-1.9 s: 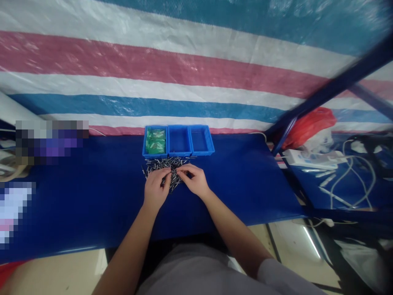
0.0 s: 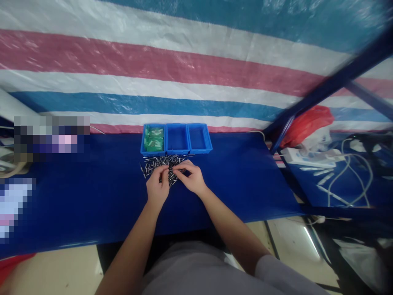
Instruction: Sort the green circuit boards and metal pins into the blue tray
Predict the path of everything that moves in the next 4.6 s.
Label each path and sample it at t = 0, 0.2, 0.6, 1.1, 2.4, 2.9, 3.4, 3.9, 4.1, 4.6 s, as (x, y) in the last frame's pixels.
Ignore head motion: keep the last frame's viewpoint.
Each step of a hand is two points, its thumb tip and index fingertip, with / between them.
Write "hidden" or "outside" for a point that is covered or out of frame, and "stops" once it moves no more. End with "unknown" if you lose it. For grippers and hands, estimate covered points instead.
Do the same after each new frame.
left hand: (166, 172)/(166, 167) (167, 171)/(166, 166) (169, 172)/(167, 168) (171, 173)/(170, 168) (168, 174)/(171, 170) (172, 174)/(171, 168) (172, 174)/(170, 169) (169, 174)/(168, 168) (170, 174)/(170, 168) (174, 175)/(170, 168)

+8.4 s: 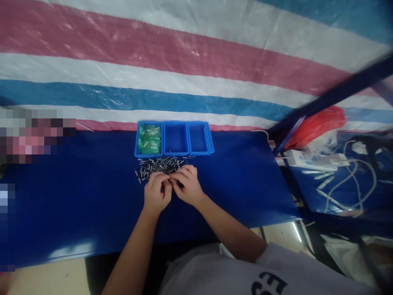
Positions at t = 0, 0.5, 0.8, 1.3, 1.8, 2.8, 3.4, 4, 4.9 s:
left hand: (166, 181)/(169, 177) (165, 180)/(169, 175) (165, 176)/(167, 171) (164, 174)/(165, 169) (164, 174)/(164, 168) (167, 176)/(168, 170) (164, 180)/(166, 175) (161, 179)/(162, 173) (160, 178)/(162, 175)

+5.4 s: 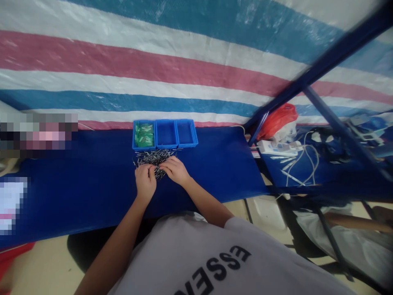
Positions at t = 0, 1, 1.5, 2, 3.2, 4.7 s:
left hand: (153, 168)/(155, 168) (155, 168)/(156, 169) (153, 167)/(154, 164) (154, 167)/(154, 165) (152, 163)/(152, 160) (159, 152)/(156, 159)
right hand: (160, 167)/(159, 167) (160, 167)/(158, 166) (160, 166)/(157, 164) (161, 163)/(158, 163) (157, 160)/(157, 161) (163, 154)/(161, 156)

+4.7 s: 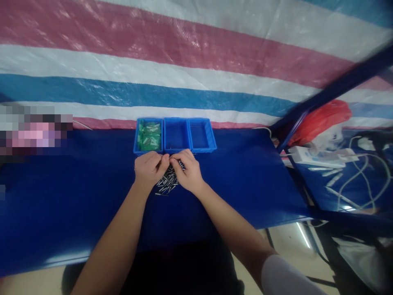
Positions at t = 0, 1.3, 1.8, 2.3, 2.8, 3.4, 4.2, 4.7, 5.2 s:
left hand: (166, 157)/(163, 166) (165, 156)/(161, 167) (168, 159)/(170, 157) (170, 158)/(170, 153) (165, 155)/(166, 152) (164, 154)/(164, 158) (164, 153)/(164, 152) (164, 153)/(164, 156) (165, 154)/(161, 165)
right hand: (172, 160)/(169, 162) (169, 161)/(165, 158) (172, 156)/(171, 154) (175, 155)/(177, 153) (175, 153)/(175, 153) (173, 154)/(173, 153) (173, 154)/(172, 152) (172, 156)/(170, 152) (171, 157)/(168, 153)

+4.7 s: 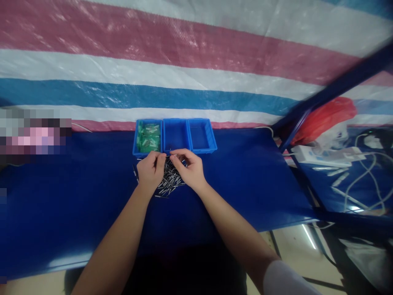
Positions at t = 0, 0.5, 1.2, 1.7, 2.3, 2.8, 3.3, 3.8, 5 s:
thin metal pin: (168, 155) (168, 156) hidden hidden (171, 161) (171, 163) hidden hidden hidden
left hand: (163, 155)/(164, 158) (164, 156)/(161, 166) (164, 158)/(160, 170) (167, 161)/(161, 173) (170, 164)/(170, 158) (166, 163)/(165, 170) (155, 165)/(158, 172) (157, 164)/(158, 173) (156, 161)/(154, 173)
right hand: (172, 157)/(170, 154) (170, 159)/(168, 155) (169, 162)/(165, 160) (171, 164)/(168, 165) (173, 162)/(179, 161) (175, 163)/(176, 161) (176, 167)/(175, 153) (165, 183)/(164, 181) (167, 175)/(161, 177)

